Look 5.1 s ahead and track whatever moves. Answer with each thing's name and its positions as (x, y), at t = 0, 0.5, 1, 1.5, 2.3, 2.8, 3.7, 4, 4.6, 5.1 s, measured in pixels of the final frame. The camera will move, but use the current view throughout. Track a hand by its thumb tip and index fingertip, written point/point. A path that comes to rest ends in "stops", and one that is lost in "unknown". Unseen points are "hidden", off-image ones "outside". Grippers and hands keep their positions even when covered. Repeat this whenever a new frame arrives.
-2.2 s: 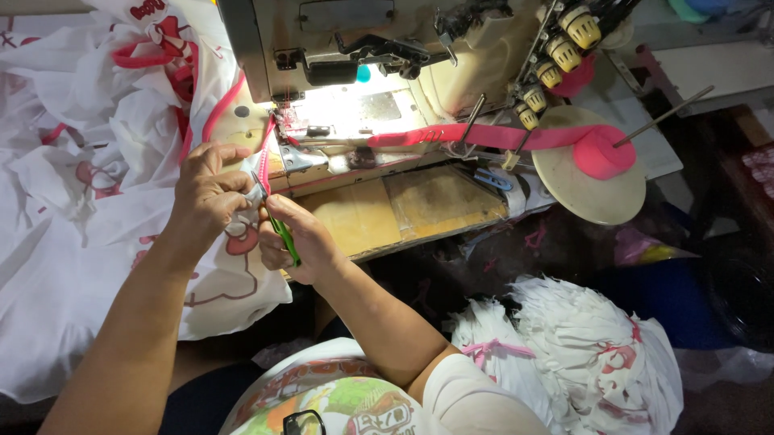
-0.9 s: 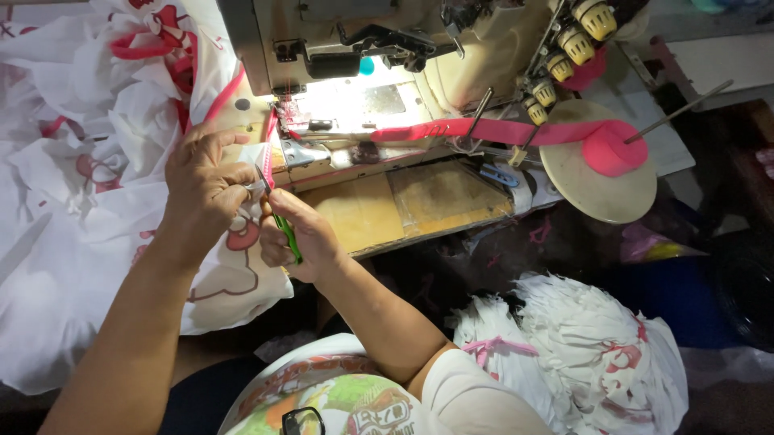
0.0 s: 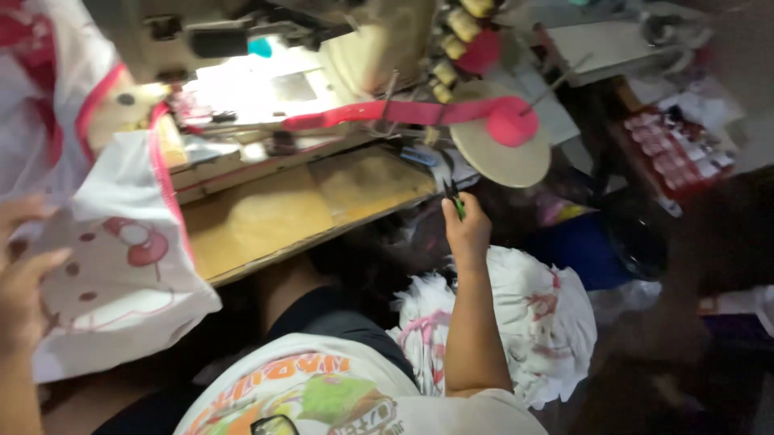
green thread snips: (456, 199) (453, 186) (450, 173) (447, 159) stops
white Hello Kitty shirt with pink trim: (121, 260) (121, 260) (121, 260) (121, 260) (80, 243) (79, 241) outside outside (97, 169) (124, 171)
left hand: (69, 259)/(47, 215) (210, 273)/(209, 241) (145, 328)/(131, 301) (44, 336)/(12, 304) outside (106, 348)/(82, 325) outside outside (169, 135)/(169, 141) (196, 134)/(187, 112)

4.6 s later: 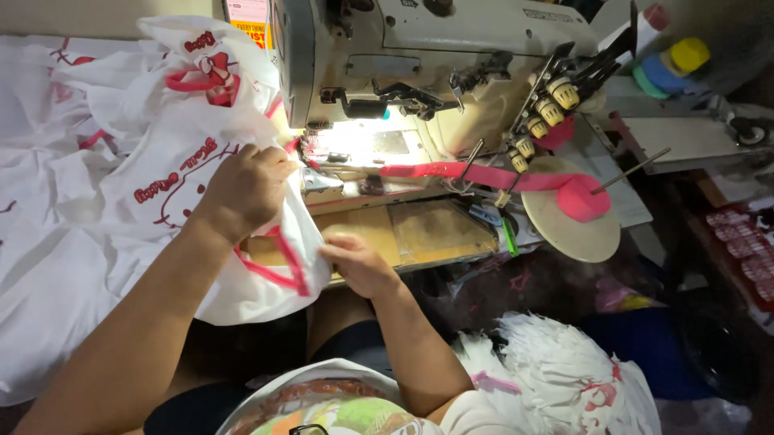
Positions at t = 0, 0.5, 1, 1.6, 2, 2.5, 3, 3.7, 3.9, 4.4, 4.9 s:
white Hello Kitty shirt with pink trim: (224, 199) (243, 206) (251, 197) (245, 205) (245, 206) (245, 194) (256, 161) (243, 178) (238, 168) (234, 124) (208, 72)
left hand: (281, 180)/(280, 185) (303, 184)/(302, 166) (294, 217)/(297, 184) (302, 266)/(305, 214) (297, 260)/(307, 211) (291, 217)/(281, 174) (268, 132)/(265, 113) (251, 274)/(256, 260) (253, 269)/(260, 256) (227, 150)/(232, 129) (195, 91)/(190, 63)
right hand: (323, 246)/(323, 251) (362, 231)/(362, 232) (345, 236)/(346, 239) (323, 243)/(324, 245) (332, 237)/(340, 243) (349, 248)/(356, 254) (323, 234)/(320, 234) (328, 236)/(332, 212) (333, 238)/(333, 217) (322, 181)/(312, 172) (318, 243)/(306, 232)

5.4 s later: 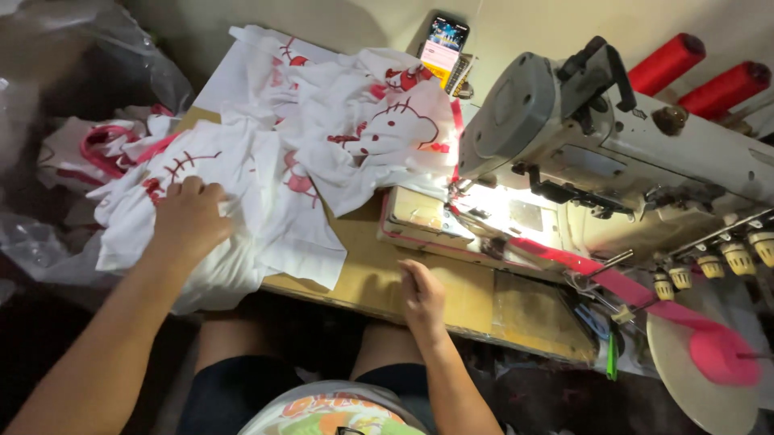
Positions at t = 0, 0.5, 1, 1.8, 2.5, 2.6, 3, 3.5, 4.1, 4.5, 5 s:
white Hello Kitty shirt with pink trim: (212, 217) (255, 238) (320, 206) (315, 238) (310, 264) (308, 262) (300, 276) (298, 272) (308, 256) (315, 247) (332, 236)
left hand: (226, 211)/(214, 202) (288, 281)/(303, 264) (221, 166)/(213, 142) (190, 246)/(219, 227) (260, 257)/(264, 235) (238, 244)/(243, 233) (206, 163)/(219, 168) (214, 258)/(211, 263) (184, 219)/(182, 223) (189, 222)/(189, 229) (223, 235)/(233, 226)
right hand: (405, 272)/(397, 263) (312, 239)/(311, 227) (406, 245)/(399, 235) (402, 312)/(392, 254) (377, 300)/(373, 279) (389, 292)/(386, 272) (393, 277)/(389, 266) (404, 262)/(399, 253) (426, 253)/(421, 244) (441, 247)/(437, 239) (464, 238)/(460, 232)

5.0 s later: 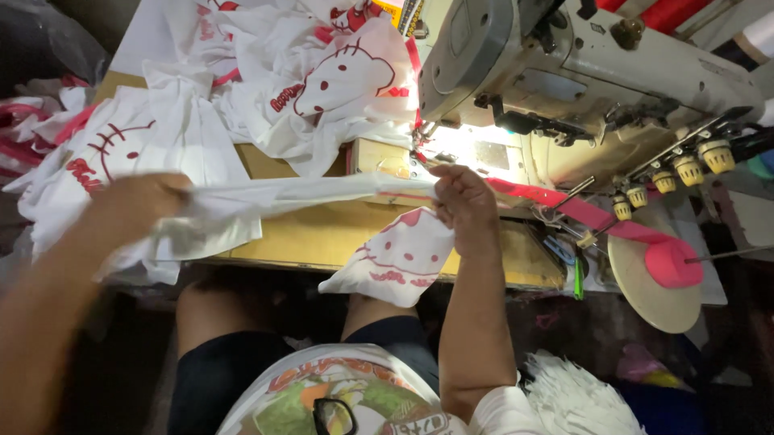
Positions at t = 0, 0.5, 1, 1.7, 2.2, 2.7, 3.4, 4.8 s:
white Hello Kitty shirt with pink trim: (302, 193) (282, 137) (251, 230) (287, 179) (320, 204) (360, 196) (376, 187) (378, 195)
left hand: (183, 207)/(192, 196) (80, 66)/(101, 75) (222, 195)/(241, 167) (375, 146)/(378, 131) (412, 189)/(421, 167) (395, 190)/(392, 183) (375, 251)/(381, 212) (388, 240)/(399, 205)
right hand: (438, 180)/(433, 174) (414, 205)/(413, 185) (324, 309)/(319, 280) (374, 220)/(361, 208) (431, 256)/(427, 264) (436, 285)/(434, 252) (418, 284)/(421, 281) (423, 285)/(424, 291)

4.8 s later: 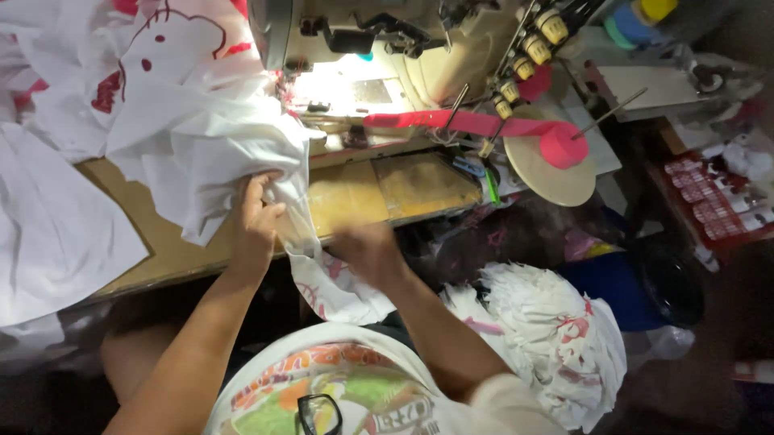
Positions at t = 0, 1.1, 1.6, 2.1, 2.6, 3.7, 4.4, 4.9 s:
white Hello Kitty shirt with pink trim: (248, 169) (276, 158) (288, 160) (307, 207) (309, 200) (255, 134) (217, 59) (193, 64)
left hand: (281, 212)/(279, 173) (267, 162)/(258, 124) (281, 186)/(300, 159) (282, 238)/(295, 232) (279, 247)/(286, 235) (259, 101)/(258, 94) (250, 93)/(252, 71) (197, 134)/(216, 124)
right hand: (328, 243)/(333, 248) (328, 213)/(334, 218) (325, 196)/(317, 160) (425, 191)/(421, 195) (411, 181)/(405, 180) (310, 156)/(310, 162) (306, 135)/(297, 124) (313, 162)/(302, 145)

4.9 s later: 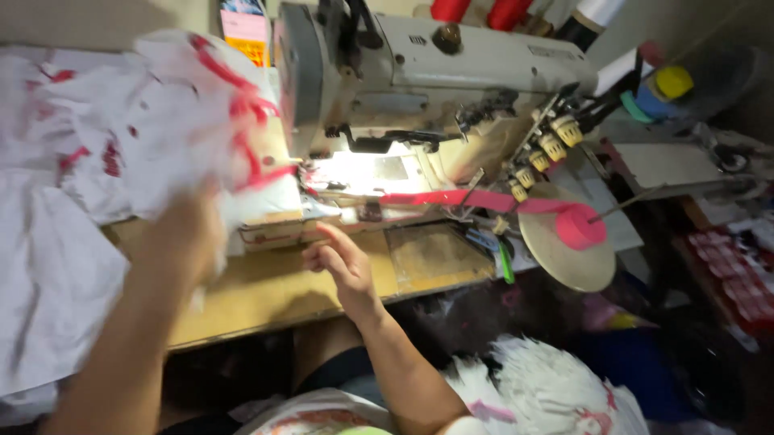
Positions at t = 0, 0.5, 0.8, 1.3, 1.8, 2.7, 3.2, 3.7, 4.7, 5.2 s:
white Hello Kitty shirt with pink trim: (218, 145) (294, 306) (283, 294) (175, 258) (248, 256) (246, 229) (260, 219) (259, 199) (239, 200) (223, 163)
left hand: (212, 211)/(232, 199) (240, 322)/(239, 297) (273, 419)/(267, 403) (180, 326)/(175, 330) (283, 234)/(294, 228) (289, 215)/(291, 195) (298, 235)/(295, 224) (273, 183)/(260, 150) (247, 273)/(255, 260) (211, 183)/(216, 160)
right hand: (323, 247)/(313, 227) (386, 288)/(384, 288) (345, 281)/(341, 281) (187, 301)/(182, 290) (295, 281)/(294, 273) (358, 258)/(361, 261) (340, 268)/(344, 275) (319, 259)/(317, 261) (332, 255)/(332, 234) (293, 246)/(279, 228)

